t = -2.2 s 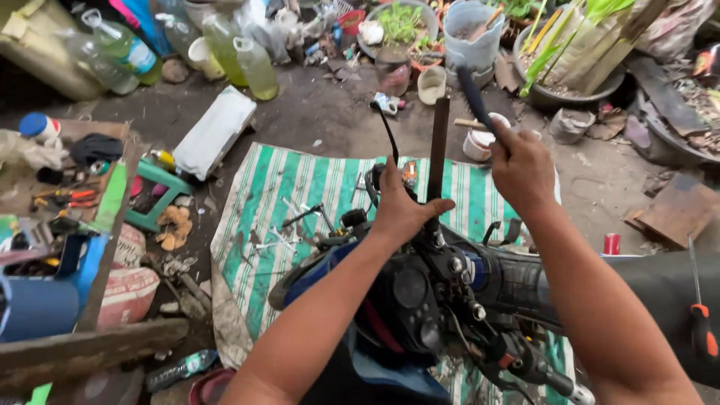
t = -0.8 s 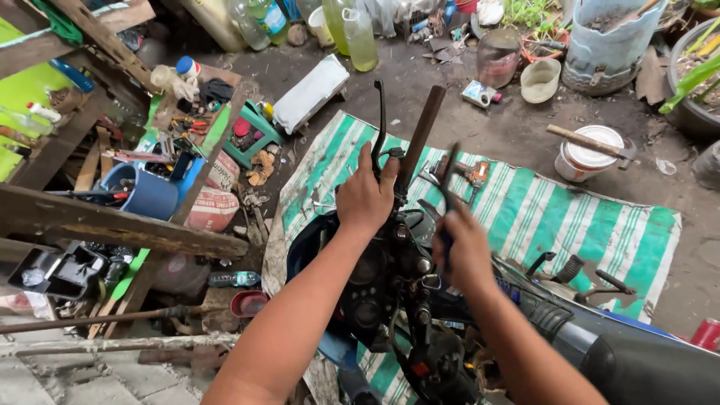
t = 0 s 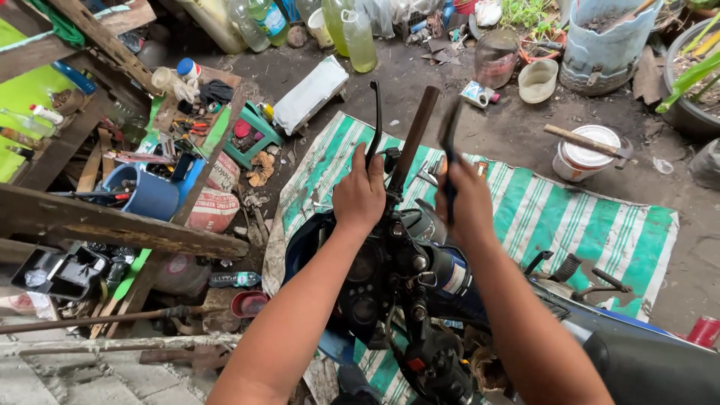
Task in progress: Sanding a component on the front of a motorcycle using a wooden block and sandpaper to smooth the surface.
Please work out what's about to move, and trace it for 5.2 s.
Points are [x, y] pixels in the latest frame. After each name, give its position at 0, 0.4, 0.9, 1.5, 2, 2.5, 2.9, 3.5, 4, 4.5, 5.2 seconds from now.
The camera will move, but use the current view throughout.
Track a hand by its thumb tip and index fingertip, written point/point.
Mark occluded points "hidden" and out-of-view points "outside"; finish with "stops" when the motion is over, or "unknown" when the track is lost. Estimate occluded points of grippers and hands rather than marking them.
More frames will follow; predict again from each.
wire brush with dark blue handle: [449, 155] [457, 124] [466, 122] [442, 148] [446, 202] [444, 175] [451, 119] [443, 172] [440, 179] [448, 175] [431, 148]
left hand: [377, 159]/[362, 144] [376, 157]/[362, 144] [380, 161]/[365, 148] [385, 163]/[358, 144] [380, 170]/[356, 153] [386, 165]/[361, 149] [387, 162]/[360, 146] [389, 164]/[362, 150] [386, 164]/[362, 152] [391, 163]/[366, 153] [393, 163]/[368, 151]
right hand: [454, 168]/[451, 154] [463, 135]/[458, 119] [461, 144]/[467, 117] [444, 192]/[448, 181] [443, 223]/[440, 206] [453, 187]/[441, 194] [456, 130]/[450, 129] [452, 183]/[441, 189] [448, 190]/[440, 194] [460, 186]/[443, 201] [429, 162]/[420, 174]

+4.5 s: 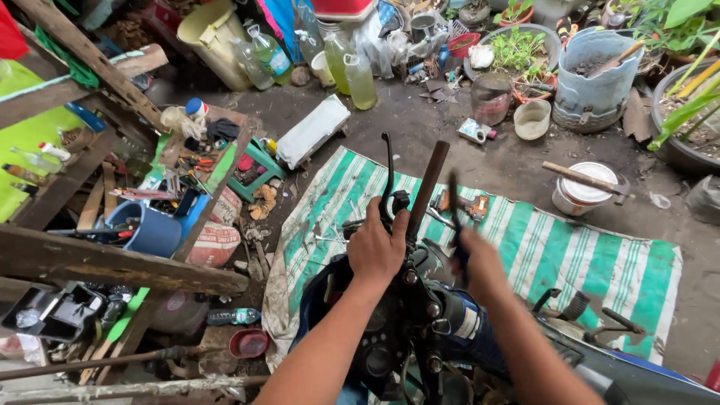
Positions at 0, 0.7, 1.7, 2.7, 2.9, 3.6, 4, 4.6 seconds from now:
wire brush with dark blue handle: [457, 219] [440, 194] [453, 180] [451, 164] [450, 228] [453, 182] [446, 208] [471, 148]
left hand: [403, 211]/[377, 199] [405, 211]/[379, 197] [406, 212]/[378, 198] [404, 213]/[370, 194] [406, 213]/[372, 195] [391, 208]/[371, 194] [387, 208]/[372, 194] [381, 208]/[381, 197]
right hand: [469, 231]/[452, 245] [439, 208]/[430, 218] [448, 195]/[447, 215] [458, 176]/[450, 167] [459, 242]/[450, 244] [458, 212]/[459, 197] [444, 246]/[450, 222] [472, 189]/[479, 161]

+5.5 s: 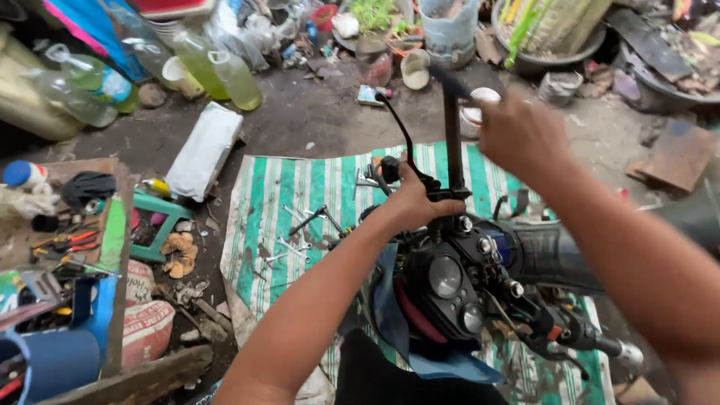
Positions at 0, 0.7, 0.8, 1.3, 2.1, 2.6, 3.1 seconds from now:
wire brush with dark blue handle: [456, 88] [432, 130] [444, 54] [442, 54] [271, 277] [238, 280] [215, 284]
left hand: [463, 203]/[397, 154] [436, 194]/[426, 160] [437, 197]/[428, 165] [428, 187]/[415, 152] [251, 333]/[250, 320] [248, 315]/[243, 300] [205, 313]/[216, 321]
right hand: [485, 114]/[489, 110] [443, 170]/[444, 155] [456, 84]/[467, 73] [445, 83]/[461, 83] [284, 309]/[288, 278] [241, 313]/[254, 282] [223, 302]/[226, 292]

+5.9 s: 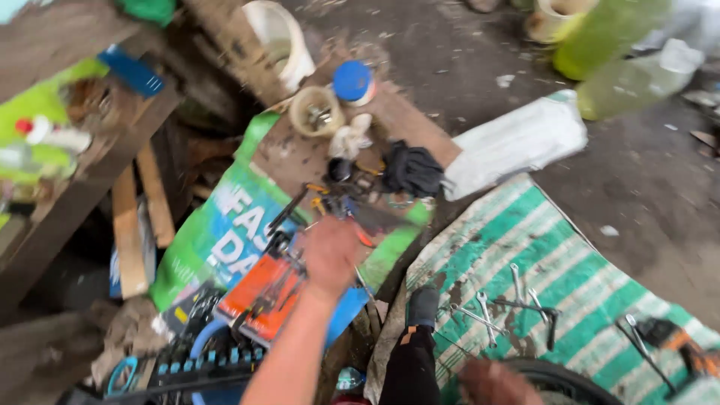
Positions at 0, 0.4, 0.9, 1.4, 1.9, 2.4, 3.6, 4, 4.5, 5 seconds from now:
piece of dark sandpaper: [377, 218] [598, 372] outside outside outside outside outside outside outside outside
left hand: [346, 236]/[348, 252] [556, 394]/[581, 397] outside outside outside outside outside outside outside outside
right hand: [485, 386]/[470, 362] [609, 387]/[596, 372] outside outside outside outside outside outside outside outside

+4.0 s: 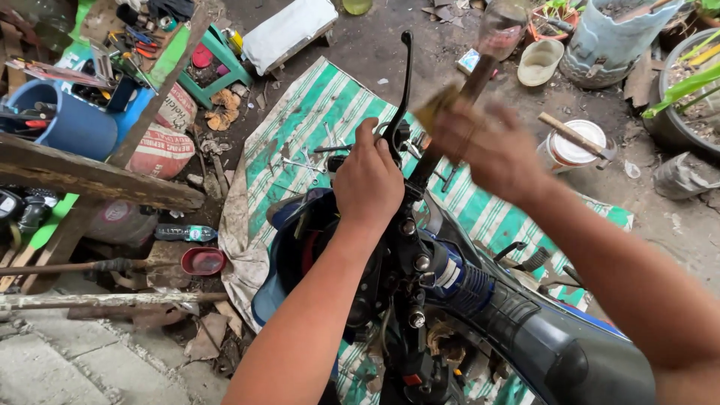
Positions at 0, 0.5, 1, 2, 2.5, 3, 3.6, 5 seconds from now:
piece of dark sandpaper: [439, 110] [454, 93] [453, 181] [448, 154] [464, 152] [479, 155] [494, 67] [448, 137]
right hand: [466, 145]/[427, 132] [464, 118]/[429, 97] [463, 203]/[466, 181] [435, 175]/[445, 137] [470, 180]/[478, 158] [492, 170]/[497, 160] [428, 178]/[446, 142] [440, 166]/[444, 135]

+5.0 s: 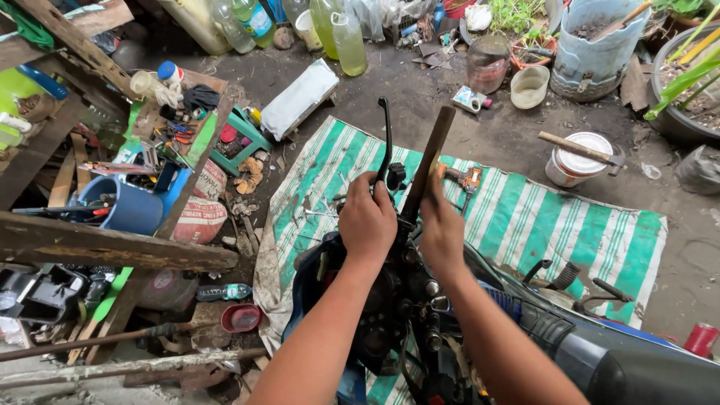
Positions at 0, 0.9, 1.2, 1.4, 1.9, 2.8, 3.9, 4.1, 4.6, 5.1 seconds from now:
piece of dark sandpaper: [435, 174] [476, 185] [436, 165] [417, 152] [444, 127] [427, 130] [500, 198] [493, 228] [486, 244] [480, 159]
left hand: [378, 183]/[375, 175] [379, 186]/[374, 175] [376, 185]/[373, 172] [374, 187]/[374, 171] [373, 188]/[376, 169] [378, 192]/[381, 169] [406, 205]/[399, 185] [449, 237]/[444, 205] [441, 250]/[426, 220] [395, 196]/[378, 175]
right hand: [433, 200]/[432, 173] [495, 204]/[489, 185] [457, 195]/[437, 176] [442, 172]/[416, 161] [452, 154]/[446, 162] [444, 155]/[418, 140] [514, 220]/[524, 200] [524, 246]/[540, 221] [526, 261]/[532, 234] [486, 176]/[480, 154]

